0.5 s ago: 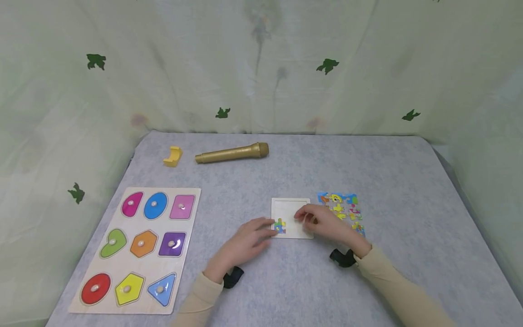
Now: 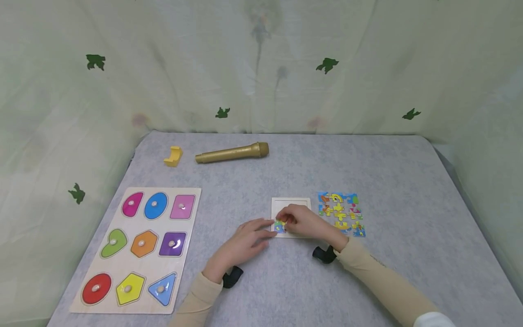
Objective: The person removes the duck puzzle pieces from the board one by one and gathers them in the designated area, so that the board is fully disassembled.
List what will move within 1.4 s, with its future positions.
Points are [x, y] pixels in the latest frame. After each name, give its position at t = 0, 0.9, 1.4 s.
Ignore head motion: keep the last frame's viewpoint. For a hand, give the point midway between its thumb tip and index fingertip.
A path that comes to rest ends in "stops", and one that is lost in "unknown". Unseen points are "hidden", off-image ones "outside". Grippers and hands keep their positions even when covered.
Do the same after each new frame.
blue-green duck puzzle piece: [279, 226] [290, 219] [324, 214]
right hand: [276, 222] [284, 215] [318, 209]

